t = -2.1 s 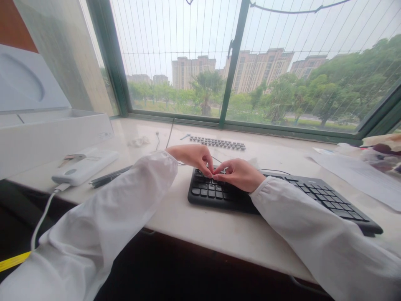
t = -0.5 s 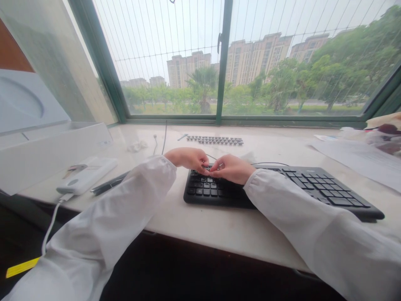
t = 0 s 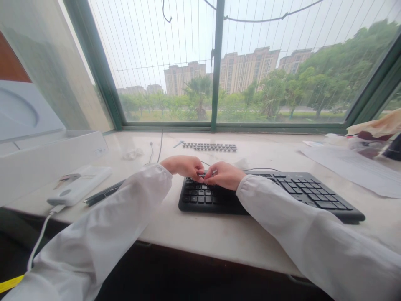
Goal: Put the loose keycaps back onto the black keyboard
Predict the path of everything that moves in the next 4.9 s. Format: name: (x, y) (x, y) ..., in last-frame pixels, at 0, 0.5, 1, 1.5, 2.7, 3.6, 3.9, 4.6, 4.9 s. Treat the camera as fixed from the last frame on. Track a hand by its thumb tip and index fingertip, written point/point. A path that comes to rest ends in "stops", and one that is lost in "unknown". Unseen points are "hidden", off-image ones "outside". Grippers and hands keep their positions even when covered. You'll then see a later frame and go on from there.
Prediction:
left hand: (203, 183)/(195, 172) (204, 184)/(194, 170) (205, 182)/(201, 178) (206, 185)/(201, 179) (203, 184)/(201, 179) (204, 187)/(196, 170) stops

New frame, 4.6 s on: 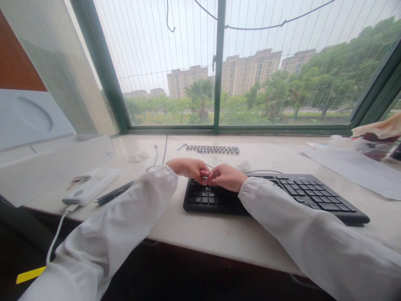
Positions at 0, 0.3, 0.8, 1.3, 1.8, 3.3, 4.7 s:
small black keycap: (206, 184) (206, 184) (206, 184) (207, 181) (207, 182) (207, 184) (211, 194)
left hand: (207, 189)/(199, 173) (206, 189)/(198, 172) (207, 187)/(198, 172) (206, 182)/(202, 177) (207, 184)/(204, 182) (207, 185)/(204, 183) (194, 160)/(192, 161)
right hand: (209, 185)/(208, 185) (209, 184)/(208, 183) (208, 184)/(208, 184) (208, 183)/(207, 183) (208, 185)/(208, 183) (208, 184)/(209, 184) (227, 166)/(225, 167)

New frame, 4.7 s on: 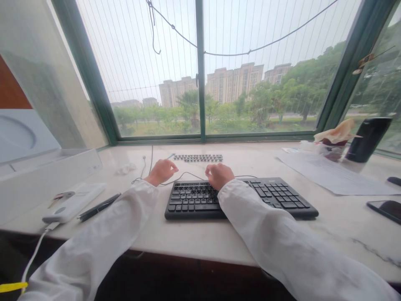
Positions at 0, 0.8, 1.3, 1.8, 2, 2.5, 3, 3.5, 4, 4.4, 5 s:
small black keycap: hidden hidden (185, 158) (194, 163) (195, 172) (195, 186) (194, 190) stops
left hand: (179, 169)/(177, 170) (184, 159)/(182, 159) (186, 158)/(184, 158) (194, 166)/(194, 162) (196, 175)/(195, 172) (194, 189)/(192, 188) (193, 192)/(192, 191) stops
right hand: (209, 174)/(207, 175) (206, 171)/(210, 175) (206, 171)/(211, 175) (204, 170)/(204, 171) (200, 170)/(202, 173) (193, 184)/(199, 188) (194, 189)/(199, 191) (194, 192)/(198, 192) (194, 192)/(199, 192) (197, 192)/(200, 190) (197, 191)/(200, 190)

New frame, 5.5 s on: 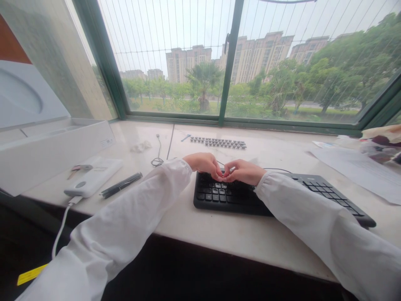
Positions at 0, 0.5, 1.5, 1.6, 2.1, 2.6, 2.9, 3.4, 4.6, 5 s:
small black keycap: (222, 180) (223, 191) (223, 191) (223, 191) hidden hidden hidden hidden hidden hidden
small white wipe: (253, 161) (253, 161) (237, 163) (223, 170) (213, 177) (229, 180) (215, 172) (215, 181) (225, 164) (224, 161)
left hand: (220, 182)/(221, 178) (217, 167)/(215, 164) (204, 154)/(204, 154) (203, 153)/(203, 152) (203, 152)/(203, 152) (203, 152)/(203, 152) (203, 151)/(203, 151) (203, 152)/(203, 152) (226, 159)/(224, 158) (223, 157)/(221, 158)
right hand: (226, 180)/(227, 179) (244, 158)/(245, 157) (233, 160)/(234, 162) (222, 166)/(223, 167) (220, 180)/(209, 184) (233, 180)/(226, 186) (220, 170)/(209, 170) (217, 183)/(211, 185) (227, 161)/(223, 161) (235, 160)/(235, 160)

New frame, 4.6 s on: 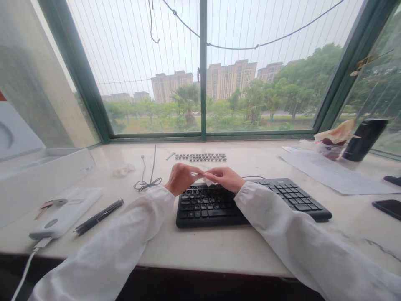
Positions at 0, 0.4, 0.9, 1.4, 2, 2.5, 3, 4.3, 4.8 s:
small black keycap: hidden hidden hidden hidden (192, 159) (207, 172) (208, 185) (209, 191) (209, 193)
small white wipe: (207, 179) (206, 176) (206, 171) stops
left hand: (205, 175)/(204, 174) (203, 173)/(201, 174) (191, 166)/(191, 164) (187, 162)/(185, 163) (192, 160)/(191, 159) (208, 175)/(206, 171) (207, 191)/(206, 185) (209, 194)/(206, 193) (210, 199)/(207, 194)
right hand: (205, 176)/(204, 177) (214, 174)/(215, 173) (223, 168)/(227, 164) (222, 160)/(228, 172) (222, 162)/(227, 174) (218, 168)/(221, 171) (209, 182)/(212, 184) (209, 192)/(212, 193) (208, 192)/(213, 194)

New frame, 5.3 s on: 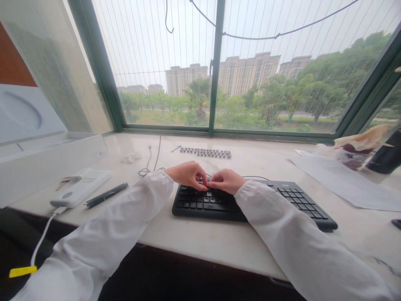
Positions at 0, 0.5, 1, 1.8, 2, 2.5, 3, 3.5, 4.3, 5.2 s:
small black keycap: (207, 186) (207, 186) (207, 186) (207, 187) (208, 188) (208, 187) (208, 189) (208, 189) (207, 189) (213, 200)
left hand: (206, 190)/(205, 187) (207, 190)/(205, 186) (206, 189)/(205, 186) (207, 191)/(204, 187) (206, 191)/(203, 188) (207, 190)/(204, 188) (208, 191)/(205, 189) (209, 192)/(204, 186) (207, 193)/(199, 176) (202, 171)/(187, 166)
right hand: (207, 185)/(211, 188) (207, 185)/(210, 187) (207, 185)/(210, 187) (207, 186)/(211, 188) (208, 187)/(210, 187) (208, 188)/(211, 188) (207, 188)/(210, 189) (207, 189)/(210, 188) (207, 190)/(213, 189) (220, 168)/(222, 163)

